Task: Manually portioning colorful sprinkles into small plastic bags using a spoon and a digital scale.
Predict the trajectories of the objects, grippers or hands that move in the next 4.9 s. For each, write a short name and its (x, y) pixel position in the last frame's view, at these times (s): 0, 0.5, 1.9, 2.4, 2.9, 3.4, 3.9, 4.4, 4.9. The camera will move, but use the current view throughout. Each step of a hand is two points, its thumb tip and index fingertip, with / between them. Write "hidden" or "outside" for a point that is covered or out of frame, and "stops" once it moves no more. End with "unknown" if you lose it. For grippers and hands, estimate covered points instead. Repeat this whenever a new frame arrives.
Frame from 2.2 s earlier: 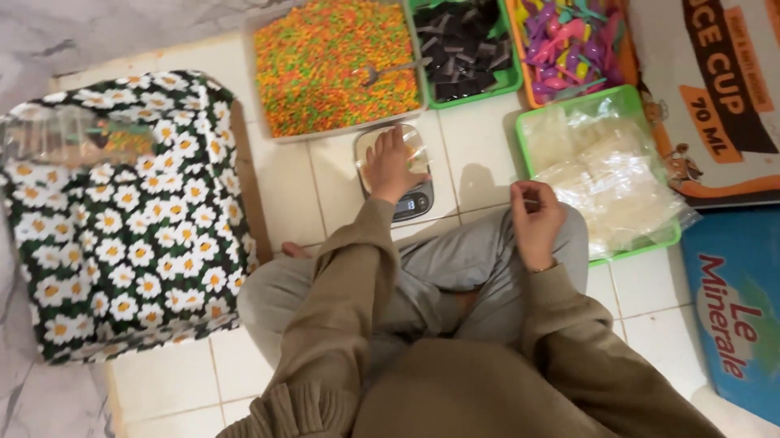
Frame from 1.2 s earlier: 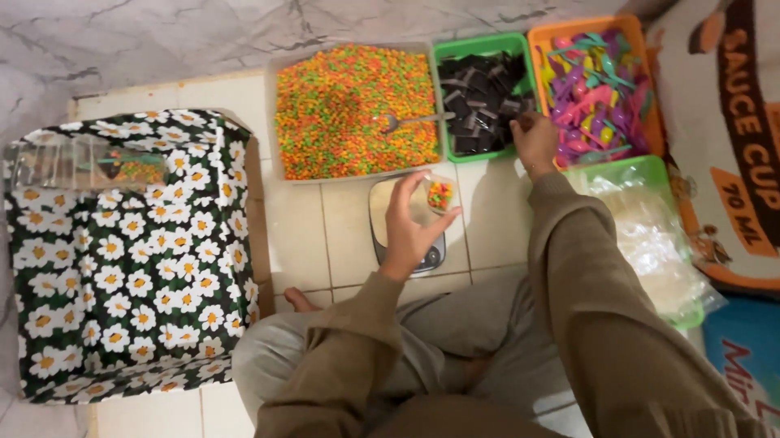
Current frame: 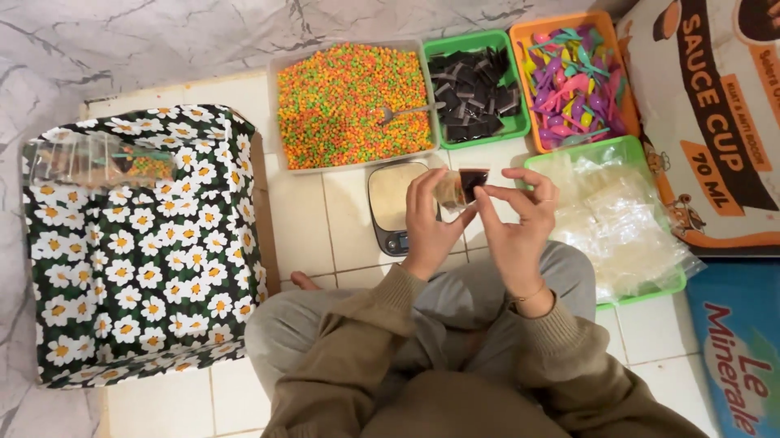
small clear bag of colorful sprinkles: (451, 191) (483, 235) (479, 301) (474, 297) (468, 294) (467, 303) (479, 299) stops
small dark chocolate sachet: (473, 183) (500, 239) (484, 302) (478, 299) (471, 296) (476, 298) (482, 297) hidden hidden
left hand: (481, 203)/(446, 167) (507, 250)/(480, 209) (466, 291)/(470, 291) (460, 287)/(466, 289) (453, 281)/(457, 285) (479, 288)/(473, 265) (479, 291)/(476, 279) (480, 294)/(478, 283) (483, 296)/(480, 280)
right hand: (476, 188)/(482, 186) (506, 242)/(516, 235) (481, 316)/(483, 305) (473, 308)/(479, 302) (474, 305)/(478, 285) (475, 305)/(482, 285) (486, 299)/(495, 274) (490, 292)/(501, 281) (487, 303)/(491, 296)

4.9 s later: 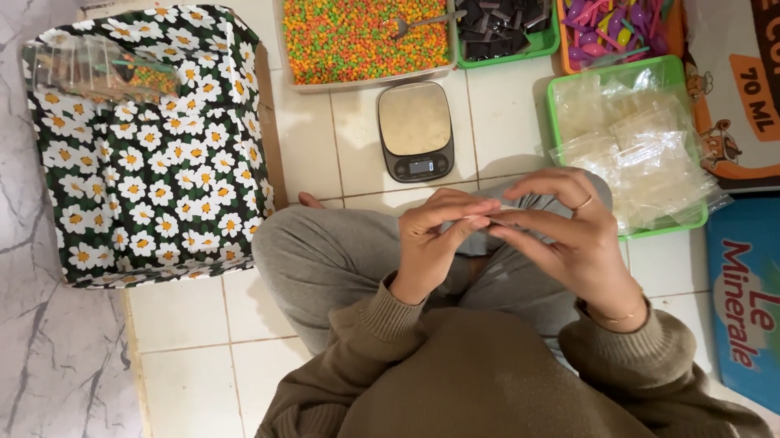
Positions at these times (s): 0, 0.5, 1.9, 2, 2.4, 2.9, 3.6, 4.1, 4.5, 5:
small clear bag of colorful sprinkles: (483, 225) (479, 223) (483, 213) (483, 213) (489, 213) (485, 214) (480, 218) (477, 214) (470, 204) (284, 158)
small dark chocolate sachet: hidden hidden (481, 215) (482, 215) (491, 213) (485, 216) (489, 221) (486, 213) (479, 207) (281, 150)
left hand: (490, 220)/(488, 203) (478, 215)/(476, 208) (473, 204)/(473, 195) (475, 204)/(475, 193) (486, 208)/(484, 196) (484, 207)/(484, 197) (489, 210)/(485, 198) (480, 202)/(477, 194) (477, 211)/(468, 180) (275, 158)/(273, 141)
right hand: (494, 227)/(498, 219) (491, 235)/(498, 232) (484, 214)/(497, 194) (486, 214)/(499, 196) (494, 214)/(508, 197) (488, 211)/(497, 203) (492, 216)/(503, 208) (495, 205)/(502, 200) (493, 207)/(503, 185) (505, 193)/(508, 168)

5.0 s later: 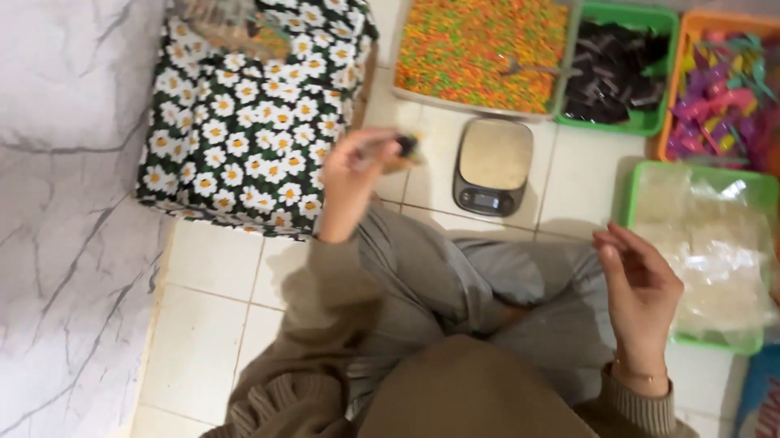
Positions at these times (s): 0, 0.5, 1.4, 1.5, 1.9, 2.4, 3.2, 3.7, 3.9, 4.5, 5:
small clear bag of colorful sprinkles: (397, 151) (261, 59) (262, 35) (262, 35) (260, 34) (272, 31) stops
small dark chocolate sachet: (405, 145) (254, 48) (258, 24) (258, 24) (254, 21) (264, 17) stops
empty clear zip bag: hidden hidden hidden hidden hidden hidden (745, 292) (744, 281) (773, 267) (628, 233) (596, 227)
left hand: (396, 150)/(396, 133) (248, 55)/(236, 49) (272, 58)/(253, 49) (270, 59)/(259, 55) (272, 59)/(261, 54) (264, 74)/(259, 68) (509, 236)/(506, 251) (550, 259)/(539, 274) (586, 287)/(588, 277) (625, 301)/(637, 280) (598, 276)/(614, 264)
right hand: (600, 252)/(611, 228) (541, 225)/(543, 205) (492, 220)/(489, 205) (493, 221)/(490, 206) (492, 221)/(489, 206) (503, 228)/(499, 214) (720, 286)/(746, 281) (735, 293)/(748, 296) outside (650, 265)/(655, 245) (597, 283)/(636, 232)

